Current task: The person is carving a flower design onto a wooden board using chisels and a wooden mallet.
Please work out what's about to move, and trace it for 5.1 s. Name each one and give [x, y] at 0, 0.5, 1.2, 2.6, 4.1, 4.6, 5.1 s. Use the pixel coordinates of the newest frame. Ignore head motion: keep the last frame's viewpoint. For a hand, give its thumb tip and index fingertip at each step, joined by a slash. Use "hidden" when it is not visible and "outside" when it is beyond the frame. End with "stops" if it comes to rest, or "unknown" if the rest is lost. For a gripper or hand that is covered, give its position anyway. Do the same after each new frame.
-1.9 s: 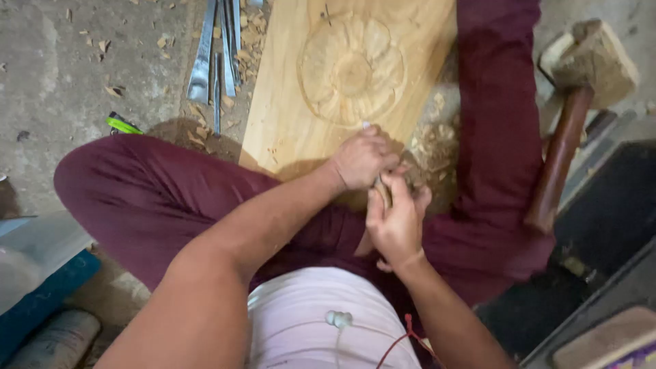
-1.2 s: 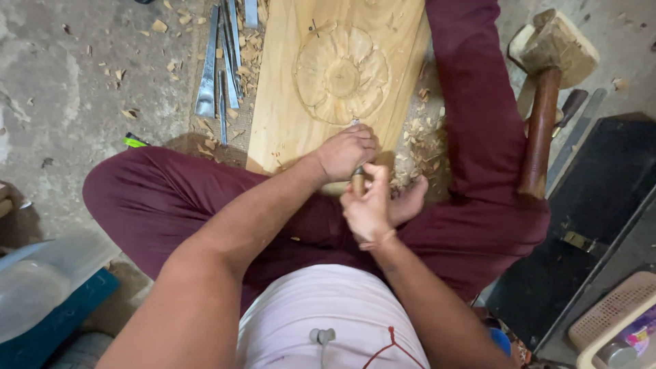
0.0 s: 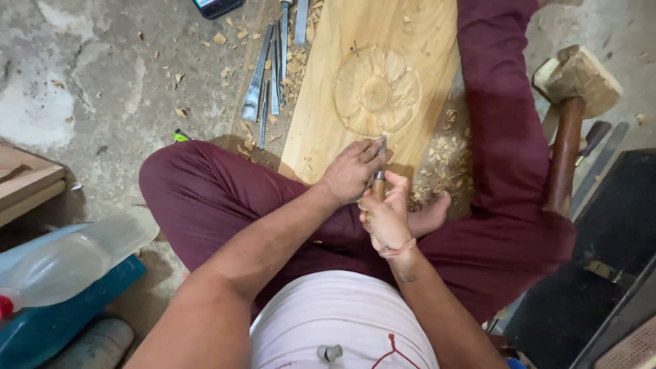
wooden-handled chisel: [379, 174] [377, 177] [384, 176] [409, 179] [435, 158] [440, 151] [424, 168]
left hand: [375, 178]/[387, 151] [377, 179]/[389, 151] [380, 179]/[395, 151] [391, 163]/[399, 135] [409, 175]/[416, 143] [406, 177]/[421, 146] [404, 186]/[418, 154]
right hand: [361, 202]/[385, 172] [357, 200]/[380, 177] [364, 197]/[386, 175] [399, 217]/[412, 168] [451, 175]/[435, 145] [454, 165]/[437, 143] [437, 180]/[431, 161]

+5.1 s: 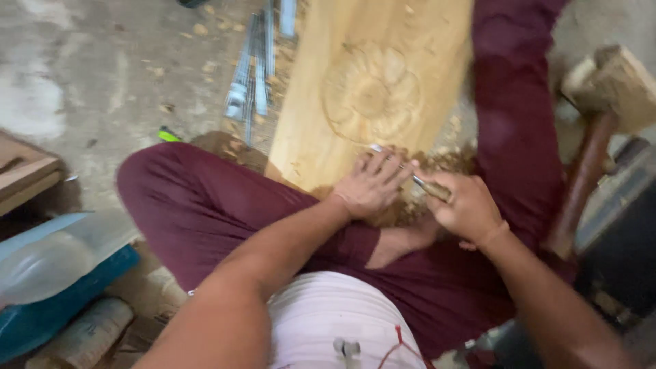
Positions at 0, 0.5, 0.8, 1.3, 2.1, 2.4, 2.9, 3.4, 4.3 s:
wooden-handled chisel: [417, 179] [410, 195] [437, 241] [425, 218] [411, 175] [418, 171] [396, 178] [368, 163] [359, 168]
left hand: [397, 195]/[413, 162] [399, 197]/[411, 158] [401, 195]/[405, 148] [374, 211]/[400, 165] [380, 203]/[402, 164] [378, 203]/[403, 162] [350, 193]/[369, 151] [338, 181]/[352, 151] [362, 133]/[361, 146]
right hand: [428, 196]/[423, 174] [401, 225]/[412, 195] [416, 282]/[435, 252] [404, 266]/[426, 225] [412, 204]/[413, 176] [426, 196]/[418, 170] [388, 211]/[396, 184] [353, 196]/[367, 160] [350, 195]/[360, 155]

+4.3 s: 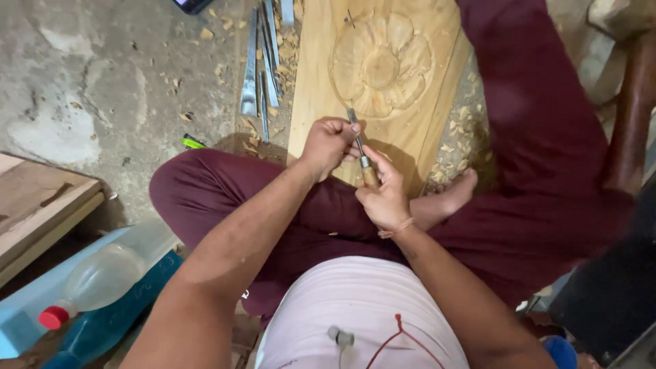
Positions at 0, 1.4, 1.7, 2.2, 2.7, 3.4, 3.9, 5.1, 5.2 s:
wooden-handled chisel: [365, 162] [354, 150] [349, 153] [369, 165] [374, 167] stops
wooden mallet: [642, 49] [642, 49] [642, 49] [642, 49] [642, 49] [631, 39] [629, 45] [369, 139] [384, 145]
thin dark metal chisel: [263, 108] [263, 108] [263, 108] [269, 95] [260, 54] [354, 88] [314, 63] hidden hidden
left hand: [360, 126]/[361, 139] [350, 120]/[350, 131] [351, 117]/[351, 133] [281, 117]/[267, 115] [263, 117]/[247, 103] [353, 112]/[343, 96] [320, 76]/[323, 63] [359, 119]/[354, 76] [358, 115]/[347, 68]
right hand: [358, 188]/[361, 146] [342, 184]/[348, 139] [332, 184]/[345, 144] [376, 188]/[362, 165] [503, 157]/[519, 125] [602, 116]/[646, 77] [599, 90]/[602, 80] [413, 188]/[391, 156] [413, 194]/[403, 169]

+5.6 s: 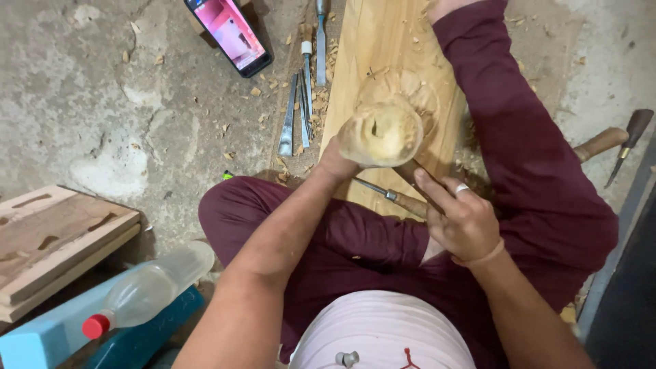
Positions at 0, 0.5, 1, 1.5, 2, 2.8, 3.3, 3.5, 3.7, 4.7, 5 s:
wooden mallet: [398, 157] [431, 159] [485, 125] [435, 147] [475, 142] [496, 102] [393, 127] [425, 92] [407, 107] [397, 108] [560, 45]
thin dark metal chisel: hidden hidden [374, 131] [363, 124] [352, 117] [360, 112] hidden hidden hidden hidden [332, 120]
left hand: [386, 144]/[385, 113] [383, 139]/[387, 118] [379, 132]/[378, 131] [390, 147]/[384, 131] [365, 122]/[363, 122] [369, 115]/[367, 123] [372, 129]/[387, 105] [370, 117]/[377, 115] [375, 122]/[374, 116] [377, 124]/[384, 105] [334, 129]/[335, 116]
right hand: [436, 197]/[420, 168] [443, 194]/[440, 190] [478, 198]/[504, 151] [453, 213]/[454, 169] [463, 208]/[490, 166] [474, 189]/[515, 135] [435, 185]/[417, 135] [443, 182]/[455, 120] [437, 161]/[442, 112] [438, 164]/[423, 117] [522, 117]/[560, 68]

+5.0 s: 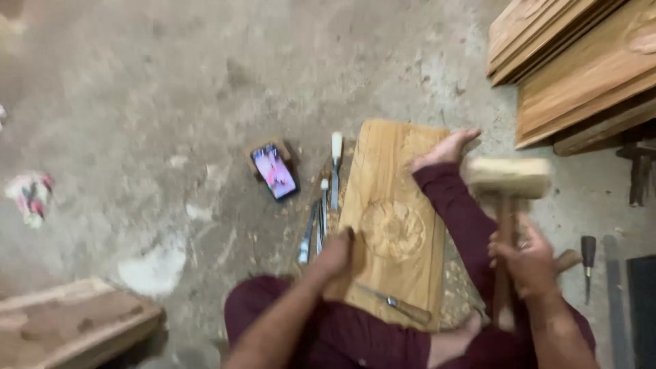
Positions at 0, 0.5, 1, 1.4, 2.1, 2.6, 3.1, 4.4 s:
wooden-handled chisel: [393, 301] [393, 301] [389, 301] [383, 279] [383, 277] [370, 283] [374, 280] [375, 274]
wooden mallet: [506, 197] [513, 222] stops
thin dark metal chisel: [348, 238] [322, 220] [320, 222] [318, 219] [318, 219] [318, 219] hidden hidden
left hand: [350, 246]/[351, 235] [329, 241]/[323, 234] [321, 253]/[309, 237] [341, 252]/[333, 254] [372, 256]/[376, 258] [370, 255]/[371, 262] [373, 249]/[374, 257] [374, 246]/[374, 258]
right hand: [493, 243]/[513, 211] [551, 260]/[557, 246] [398, 313]/[386, 292] [386, 293]/[386, 270] [384, 298]/[382, 270] [365, 300]/[371, 272] [367, 290]/[372, 271] [368, 283]/[374, 264]

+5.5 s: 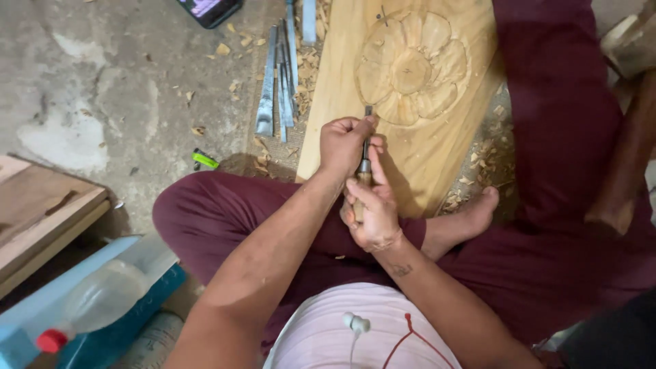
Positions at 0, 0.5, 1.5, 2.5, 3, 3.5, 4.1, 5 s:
wooden-handled chisel: [365, 166] [375, 171] [380, 168] [379, 173] [378, 170] [366, 175] [369, 175] [375, 171]
left hand: [374, 117]/[374, 131] [377, 123]/[375, 136] [380, 128]/[377, 139] [382, 124]/[380, 142] [378, 123]/[379, 137] [372, 127]/[376, 135] [375, 127]/[377, 139] [220, 71]/outside
right hand: [352, 184]/[371, 146] [359, 196]/[380, 148] [375, 188]/[383, 152] [367, 191]/[378, 150] [363, 196]/[375, 154] [345, 198]/[356, 158] [349, 198]/[360, 157] [352, 191]/[362, 154]

